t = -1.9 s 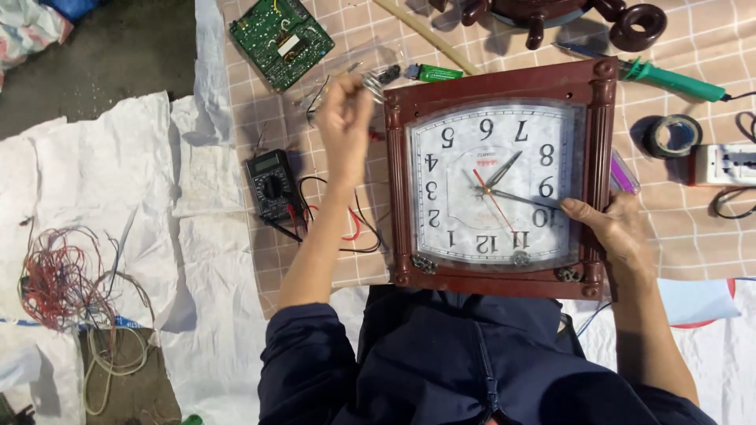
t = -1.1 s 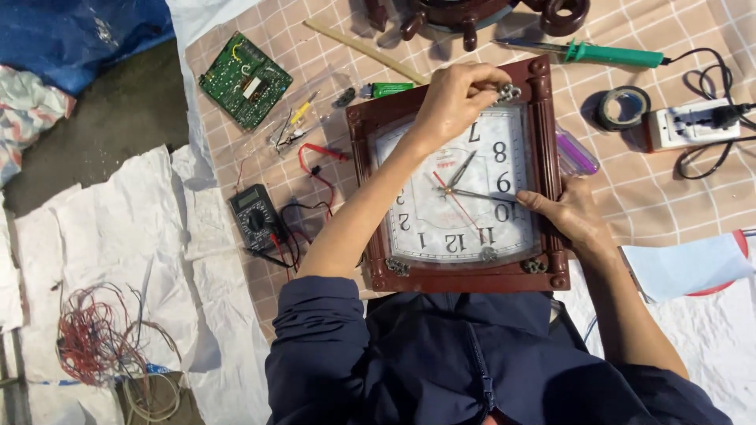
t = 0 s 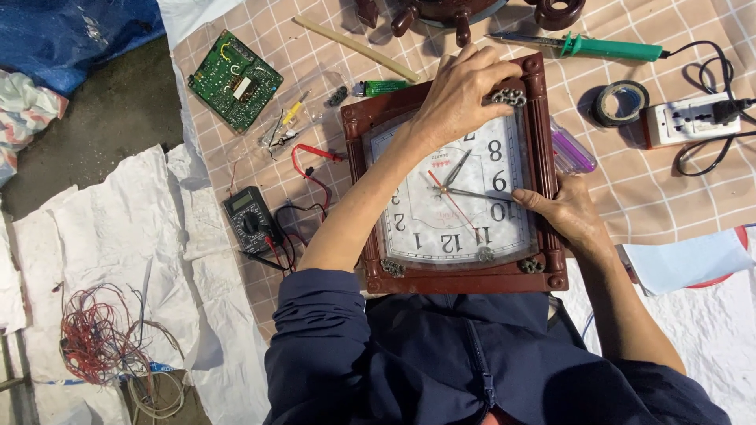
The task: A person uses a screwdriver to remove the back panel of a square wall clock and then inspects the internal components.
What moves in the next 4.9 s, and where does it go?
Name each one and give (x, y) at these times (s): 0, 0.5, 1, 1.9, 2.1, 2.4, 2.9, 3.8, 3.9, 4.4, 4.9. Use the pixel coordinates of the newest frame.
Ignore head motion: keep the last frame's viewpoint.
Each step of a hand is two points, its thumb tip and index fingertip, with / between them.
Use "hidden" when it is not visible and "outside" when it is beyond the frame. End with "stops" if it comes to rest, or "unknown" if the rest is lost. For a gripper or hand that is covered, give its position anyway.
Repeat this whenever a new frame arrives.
silver filigree ornament: (509, 98) (505, 89) (507, 94) (511, 89) (512, 84) (513, 82) (511, 91) (509, 97) (510, 94) (512, 85) (513, 91)
left hand: (509, 108)/(516, 74) (494, 91)/(506, 78) (496, 96)/(505, 88) (504, 90)/(507, 83) (503, 84)/(504, 83) (503, 80)/(505, 85) (502, 91)/(503, 86) (498, 99)/(503, 90) (500, 99)/(502, 90) (502, 87)/(504, 84) (501, 92)/(505, 87)

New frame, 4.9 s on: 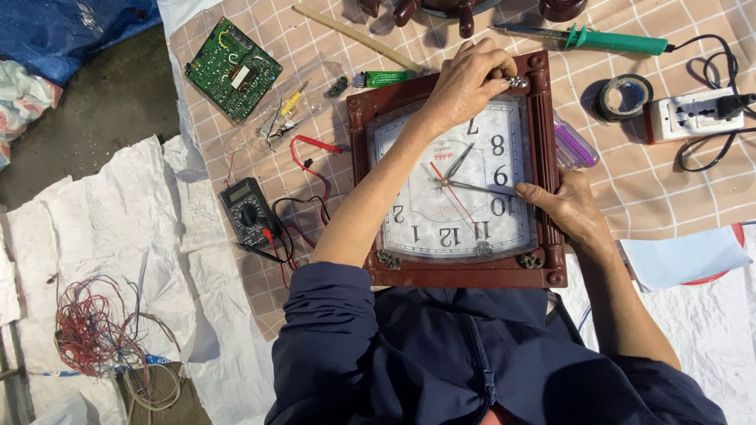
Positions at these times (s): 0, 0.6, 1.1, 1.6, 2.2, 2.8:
square wall clock with red-brown frame: (454, 175) (452, 176) (452, 176) (446, 178) (441, 179) (438, 181)
silver filigree ornament: (516, 83) (513, 87) (512, 84) (481, 65) (471, 85) (492, 89)
left hand: (505, 83)/(508, 78) (504, 91)/(508, 80) (507, 89)/(509, 77) (476, 79)/(485, 57) (467, 101)/(473, 83) (486, 98)/(489, 72)
right hand: (516, 185)/(528, 188) (516, 185)/(523, 183) (515, 188)/(523, 184) (509, 192)/(519, 181) (507, 192)/(517, 182) (504, 202)/(523, 195)

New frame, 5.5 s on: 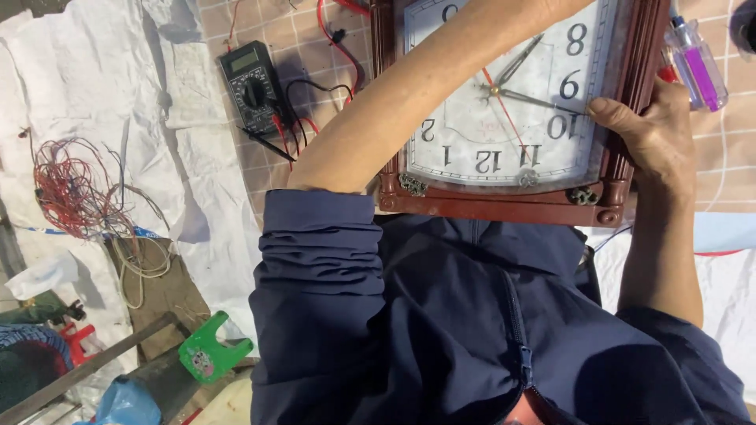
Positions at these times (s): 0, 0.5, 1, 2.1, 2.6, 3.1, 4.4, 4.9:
square wall clock with red-brown frame: (502, 83) (506, 82) (501, 80) (501, 83) (500, 84) (504, 86) (502, 70) (492, 54)
right hand: (589, 99)/(599, 80) (591, 100)/(613, 56) (589, 101)/(596, 92) (588, 107)/(598, 91) (590, 114)/(602, 90) (589, 114)/(600, 89) (581, 115)/(597, 89) (554, 115)/(567, 95)

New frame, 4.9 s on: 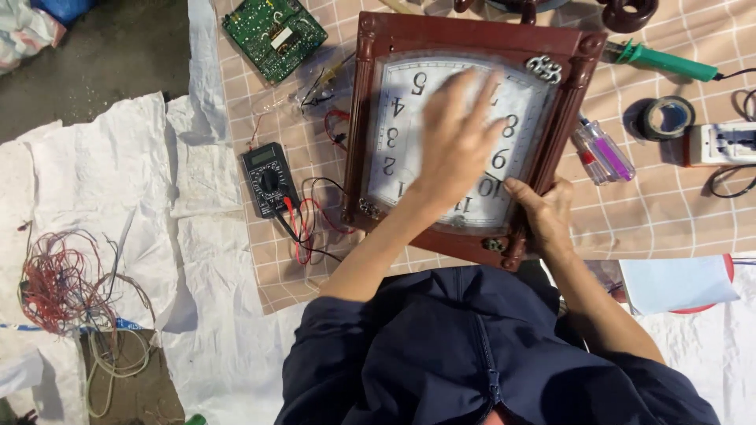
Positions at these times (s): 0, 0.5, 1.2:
left hand: (506, 118)/(493, 72) (561, 132)/(535, 76) (558, 136)/(542, 85)

